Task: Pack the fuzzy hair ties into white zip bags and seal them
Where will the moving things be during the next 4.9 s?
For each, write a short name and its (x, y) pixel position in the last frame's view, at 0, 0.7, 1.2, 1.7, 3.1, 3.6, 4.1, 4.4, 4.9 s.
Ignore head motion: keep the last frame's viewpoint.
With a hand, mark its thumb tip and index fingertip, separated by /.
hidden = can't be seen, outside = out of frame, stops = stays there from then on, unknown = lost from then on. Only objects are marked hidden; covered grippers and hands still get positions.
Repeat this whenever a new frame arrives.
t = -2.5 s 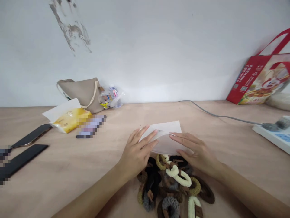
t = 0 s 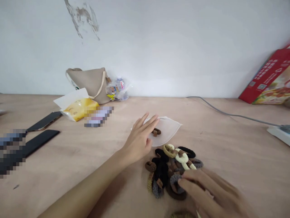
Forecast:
white translucent zip bag: (162, 131) (161, 131) (162, 131) (159, 129) (164, 137) (168, 133) stops
dark brown fuzzy hair tie: (175, 191) (175, 191) (175, 191) (175, 191) (169, 132) (167, 130) hidden hidden hidden
dark brown fuzzy hair tie: (182, 176) (164, 132) hidden hidden hidden hidden hidden hidden hidden
dark brown fuzzy hair tie: (151, 166) (151, 166) (148, 169) (144, 168) hidden hidden hidden hidden hidden
tan fuzzy hair tie: (203, 179) (203, 179) (203, 179) (203, 179) (203, 179) (198, 179) (183, 142) (157, 138) (157, 138)
right hand: (194, 190)/(179, 182) (179, 148)/(171, 143) (158, 162)/(151, 167) (150, 168)/(145, 167) (188, 142)/(178, 140) (208, 184)/(201, 190) (200, 153)/(194, 155) (192, 163)/(187, 171) (176, 191)/(174, 195)

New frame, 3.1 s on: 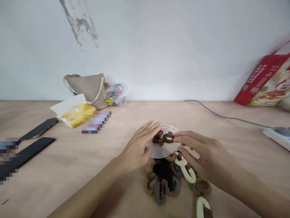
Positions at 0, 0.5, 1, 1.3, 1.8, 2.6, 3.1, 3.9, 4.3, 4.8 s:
white translucent zip bag: (163, 142) (167, 138) (165, 138) (164, 138) (165, 139) (163, 136) (158, 134) (159, 135) (162, 137) (162, 138)
tan fuzzy hair tie: (203, 187) (199, 185) (182, 148) (156, 144) (156, 144) hidden hidden hidden hidden hidden
tan fuzzy hair tie: (150, 183) (150, 183) (150, 183) (150, 183) (150, 183) (152, 139) (150, 134) hidden hidden hidden
black fuzzy hair tie: (186, 156) (186, 156) (186, 156) (186, 156) (186, 156) hidden hidden (188, 156) (198, 150) (160, 141)
left hand: (145, 147)/(163, 127) (145, 144)/(162, 122) (146, 144)/(160, 124) (144, 143)/(159, 122) (145, 145)/(161, 124) (145, 143)/(161, 124) (140, 138)/(154, 118) (141, 139)/(155, 119) (143, 141)/(158, 122) (143, 143)/(158, 123)
right hand: (187, 147)/(176, 145) (209, 191)/(202, 198) (199, 158)/(194, 160) (191, 169)/(187, 178) (177, 200)/(175, 204) (165, 159)/(155, 158) (174, 159)/(167, 160) (200, 158)/(187, 157) (197, 154)/(192, 153) (179, 177)/(172, 182)

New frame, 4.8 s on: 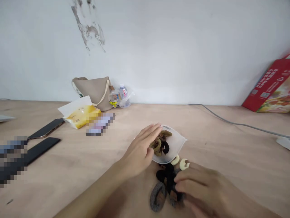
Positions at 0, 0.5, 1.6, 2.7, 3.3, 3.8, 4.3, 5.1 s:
black fuzzy hair tie: (174, 185) (165, 145) hidden hidden hidden hidden hidden hidden
black fuzzy hair tie: (163, 176) (163, 176) (163, 149) hidden hidden hidden hidden hidden
black fuzzy hair tie: (168, 167) (168, 167) (168, 167) (161, 140) hidden hidden hidden hidden
cream fuzzy hair tie: (184, 164) (184, 164) (184, 164) (184, 164) (184, 164) (187, 166) (190, 167) (160, 132)
right hand: (185, 188)/(178, 193) (182, 167)/(170, 167) (179, 157)/(170, 159) (178, 161)/(161, 152) (208, 191)/(196, 184) unknown

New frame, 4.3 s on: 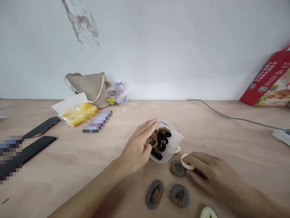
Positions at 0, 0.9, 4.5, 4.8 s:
white translucent zip bag: (164, 141) (160, 141) (165, 143) (167, 148)
cream fuzzy hair tie: (187, 162) (157, 127) hidden hidden
gray fuzzy hair tie: (200, 174) (203, 181) hidden hidden
left hand: (144, 144)/(160, 122) (141, 141)/(155, 119) (146, 145)/(161, 122) (150, 142)/(165, 123)
right hand: (192, 168)/(185, 166) (179, 151)/(173, 151) (177, 179)/(164, 175) (188, 155)/(180, 150)

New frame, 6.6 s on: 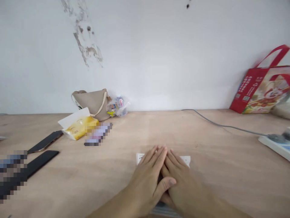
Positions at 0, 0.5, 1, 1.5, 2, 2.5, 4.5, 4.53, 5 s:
white translucent zip bag: (163, 182) (165, 178) (165, 182) (165, 178) (159, 172) (155, 168) (163, 166) (165, 167) (169, 167)
left hand: (170, 183)/(165, 150) (172, 197)/(162, 153) (158, 204)/(149, 158) (154, 187)/(142, 152) (193, 192)/(195, 196) (185, 183)/(186, 182) (159, 178)/(164, 182) (155, 178)/(160, 182) (140, 158)/(137, 159)
right hand: (160, 185)/(153, 158) (166, 196)/(160, 159) (171, 213)/(171, 157) (179, 185)/(178, 152) (199, 179)/(191, 168) (180, 165)/(178, 158) (190, 165)/(189, 161) (192, 165)/(192, 162) (189, 157)/(194, 168)

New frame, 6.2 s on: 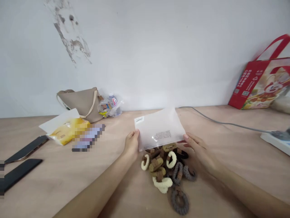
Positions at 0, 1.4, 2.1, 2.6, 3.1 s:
white translucent zip bag: (159, 129) (154, 142) (152, 143) (152, 136) (153, 143)
left hand: (140, 129)/(141, 132) (146, 155)/(136, 136) (144, 147)/(147, 139) (137, 142)/(145, 132) (136, 149)/(145, 135)
right hand: (184, 135)/(177, 139) (181, 156)/(178, 144) (177, 150)/(172, 142) (150, 180)/(146, 182) (163, 162)/(153, 158)

